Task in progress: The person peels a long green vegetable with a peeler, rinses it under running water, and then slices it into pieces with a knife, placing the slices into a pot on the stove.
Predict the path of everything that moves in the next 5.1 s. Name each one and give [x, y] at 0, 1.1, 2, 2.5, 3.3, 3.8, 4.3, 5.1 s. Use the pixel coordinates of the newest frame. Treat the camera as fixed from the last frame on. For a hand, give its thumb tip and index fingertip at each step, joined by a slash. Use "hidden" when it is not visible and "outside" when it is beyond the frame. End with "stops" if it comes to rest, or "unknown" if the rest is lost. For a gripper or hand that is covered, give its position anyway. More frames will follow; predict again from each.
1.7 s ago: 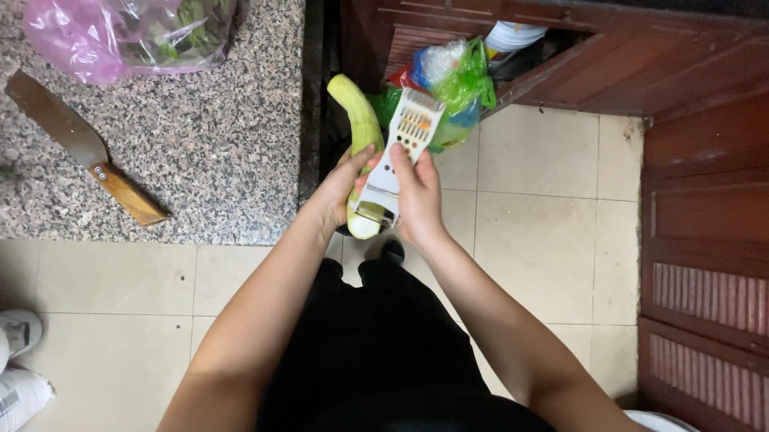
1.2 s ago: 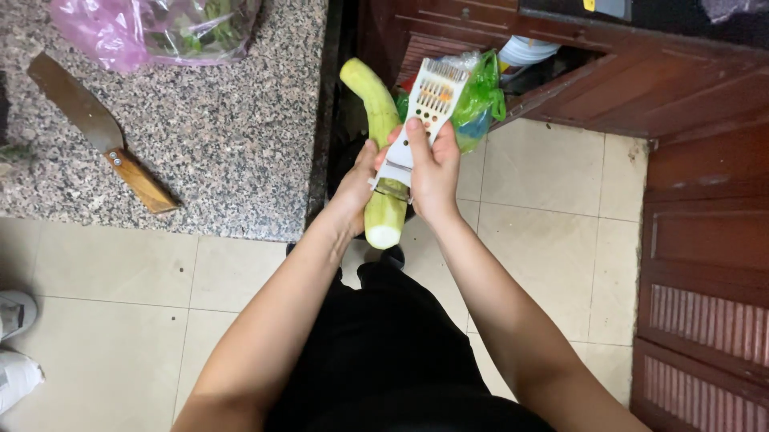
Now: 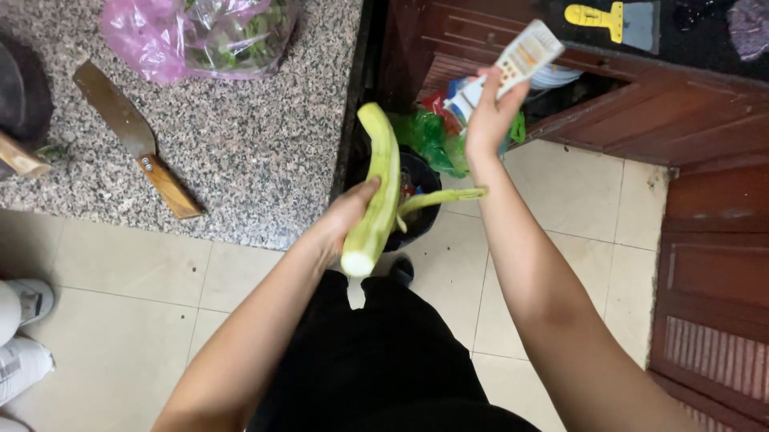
long green gourd: [382, 190] [397, 165] [381, 188] [380, 149] [376, 146] [387, 207] [362, 223] [382, 163]
white peeler-grater: [502, 74] [435, 120] [460, 98] [401, 170] [396, 166] [439, 84] [481, 52] [411, 157]
left hand: [378, 179]/[395, 183] [384, 157]/[418, 177] [368, 178]/[395, 192] [364, 141]/[376, 176] [361, 149]/[395, 161] [369, 182]/[402, 194] [333, 213]/[366, 231] [376, 154]/[401, 170]
right hand: [497, 70]/[510, 61] [429, 112]/[434, 110] [457, 85]/[455, 85] [397, 161]/[396, 155] [388, 160]/[390, 155] [431, 76]/[436, 75] [469, 51]/[480, 48] [404, 150]/[406, 147]

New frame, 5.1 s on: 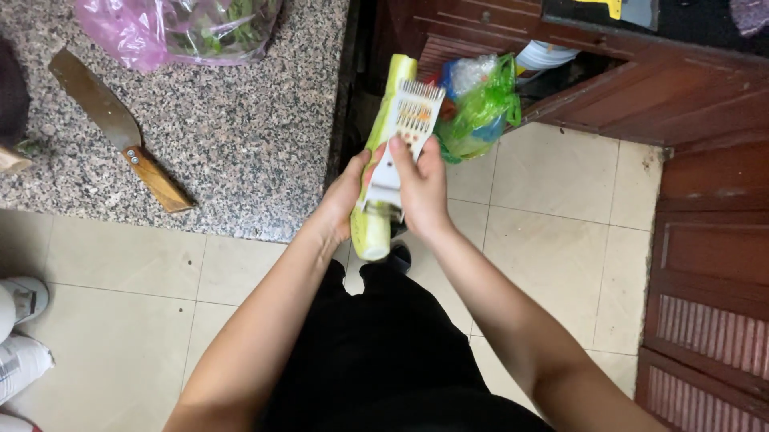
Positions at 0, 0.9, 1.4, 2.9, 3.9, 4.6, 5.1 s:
long green gourd: [375, 154] [362, 230] [377, 164] [363, 219] [391, 231] [378, 216] [381, 192]
white peeler-grater: [404, 146] [474, 53] [447, 106] [461, 63] [439, 91] [450, 95] [449, 126]
left hand: [369, 145]/[394, 161] [346, 214]/[372, 240] [363, 154]/[392, 172] [353, 197]/[382, 206] [391, 210]/[407, 199] [373, 189]/[400, 203] [378, 150]/[404, 174]
right hand: [396, 140]/[399, 137] [472, 41]/[475, 45] [449, 105]/[456, 88] [459, 59]/[464, 50] [439, 73]/[436, 77] [448, 94]/[450, 83] [450, 124]/[448, 111]

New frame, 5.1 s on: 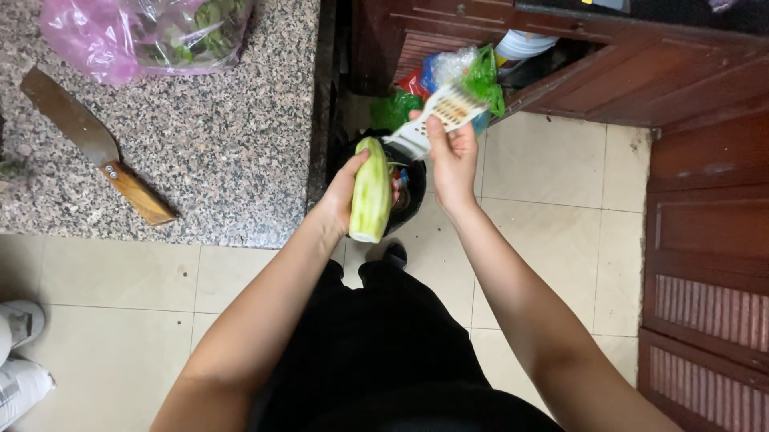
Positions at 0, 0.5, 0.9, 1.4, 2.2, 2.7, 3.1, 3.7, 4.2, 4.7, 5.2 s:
long green gourd: [371, 190] [370, 170] [384, 192] [371, 178] [363, 170] [400, 199] [377, 178] [359, 173] [357, 161] [353, 167] [385, 195]
white peeler-grater: [435, 121] [397, 155] [464, 87] [417, 152] [399, 157] [443, 78] [431, 132] [437, 140] [397, 159] [394, 155] [405, 104]
left hand: [366, 148]/[394, 171] [359, 139]/[401, 152] [370, 146]/[403, 172] [354, 137]/[396, 146] [349, 136]/[384, 154] [381, 156]/[419, 176] [370, 150]/[412, 165] [344, 141]/[373, 156] [336, 132]/[382, 140] [330, 142]/[372, 140] [362, 152]/[402, 172]
right hand: [435, 119]/[433, 106] [395, 141]/[392, 136] [467, 76]/[464, 75] [422, 137]/[411, 137] [400, 129]/[393, 134] [453, 51]/[444, 55] [435, 118]/[426, 119] [439, 127]/[432, 126] [396, 140]/[390, 142] [392, 133]/[387, 137] [405, 77]/[399, 86]

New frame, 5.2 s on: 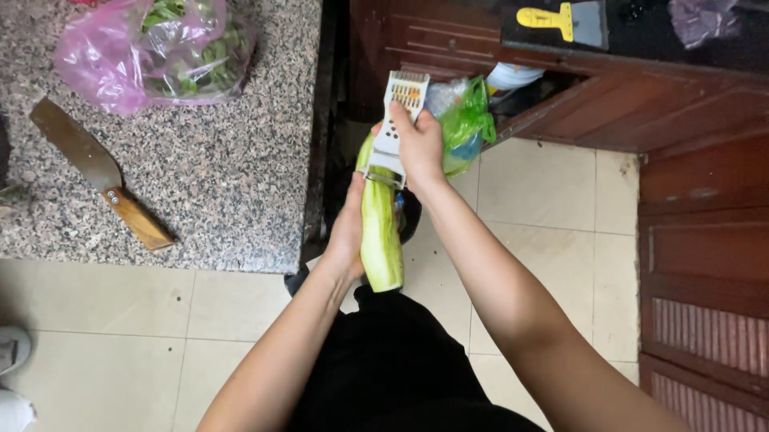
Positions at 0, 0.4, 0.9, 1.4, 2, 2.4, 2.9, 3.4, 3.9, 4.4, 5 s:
long green gourd: [377, 214] [357, 234] [358, 194] [350, 167] [377, 163] [366, 152] [358, 161] [350, 155] [378, 225] [337, 249] [351, 186]
white peeler-grater: [395, 127] [443, 77] [425, 143] [425, 165] [485, 165] [413, 171] [394, 162] [384, 158] [435, 85] [488, 99] [395, 167]
left hand: [355, 173]/[394, 192] [335, 208]/[378, 232] [355, 192]/[350, 167] [366, 184]/[339, 151] [360, 154]/[396, 170] [343, 123]/[384, 157] [341, 138]/[381, 148] [330, 138]/[375, 137] [359, 194]/[397, 218] [318, 227]/[356, 255] [332, 159]/[374, 166]
right hand: [394, 102]/[389, 111] [447, 51]/[444, 60] [395, 142]/[430, 119] [396, 171]/[415, 154] [486, 160]/[481, 149] [412, 169]/[411, 156] [389, 155]/[392, 145] [379, 143]/[379, 135] [435, 72]/[437, 72] [481, 88]/[492, 87] [399, 157]/[394, 153]

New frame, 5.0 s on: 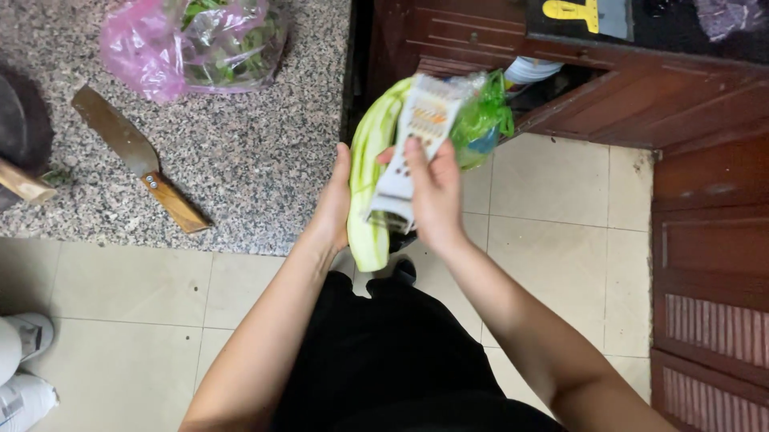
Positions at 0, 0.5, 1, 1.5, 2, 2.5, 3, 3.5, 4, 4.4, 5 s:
long green gourd: [365, 174] [378, 199] [364, 166] [360, 194] [372, 196] [367, 197] [375, 194] [377, 209] [380, 219] [384, 222] [353, 228]
white peeler-grater: [412, 152] [502, 61] [400, 155] [514, 60] [470, 75] [413, 130] [450, 120] [500, 87] [485, 113] [517, 94] [539, 102]
left hand: [347, 146]/[388, 154] [359, 176]/[393, 190] [348, 147]/[391, 153] [338, 174]/[377, 191] [351, 170]/[388, 193] [345, 165]/[388, 192] [355, 175]/[392, 184] [361, 188]/[378, 178] [378, 188]/[393, 186] [391, 208]/[397, 197] [350, 198]/[378, 210]
right hand: [416, 143]/[411, 138] [505, 49]/[506, 42] [399, 144]/[396, 134] [520, 49]/[521, 41] [465, 70]/[475, 58] [417, 121]/[415, 115] [454, 110]/[453, 105] [502, 74]/[504, 73] [479, 105]/[482, 99] [510, 89]/[516, 87] [552, 94]/[555, 94]

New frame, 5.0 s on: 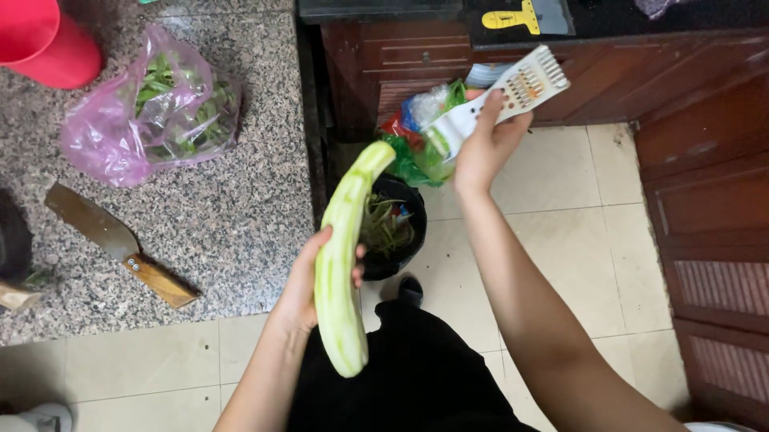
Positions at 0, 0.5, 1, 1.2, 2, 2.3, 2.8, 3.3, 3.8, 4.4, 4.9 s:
long green gourd: [339, 256] [344, 263] [338, 266] [339, 258] [403, 225] [505, 213] [585, 167] [633, 92] [583, 168] [511, 280] [472, 295]
white peeler-grater: [495, 104] [441, 101] [455, 109] [474, 116] [597, 183] [738, 158] [748, 136] [751, 33] outside [398, 175] [394, 157]
left hand: [330, 227]/[361, 233] [339, 226]/[366, 242] [335, 230]/[351, 226] [335, 226]/[352, 222] [393, 183]/[434, 199] [520, 170]/[544, 196] [590, 113]/[603, 137] [643, 14]/[635, 33] [568, 111]/[562, 111] [490, 248]/[457, 230] [433, 274]/[435, 256]
right hand: [505, 95]/[509, 94] [433, 98]/[444, 91] [453, 101]/[464, 99] [473, 113]/[485, 104] [615, 173]/[611, 168] [748, 156]/[750, 145] [733, 131]/[728, 126] [751, 20]/[737, 25] outside [389, 169]/[379, 170] [393, 153]/[382, 151]

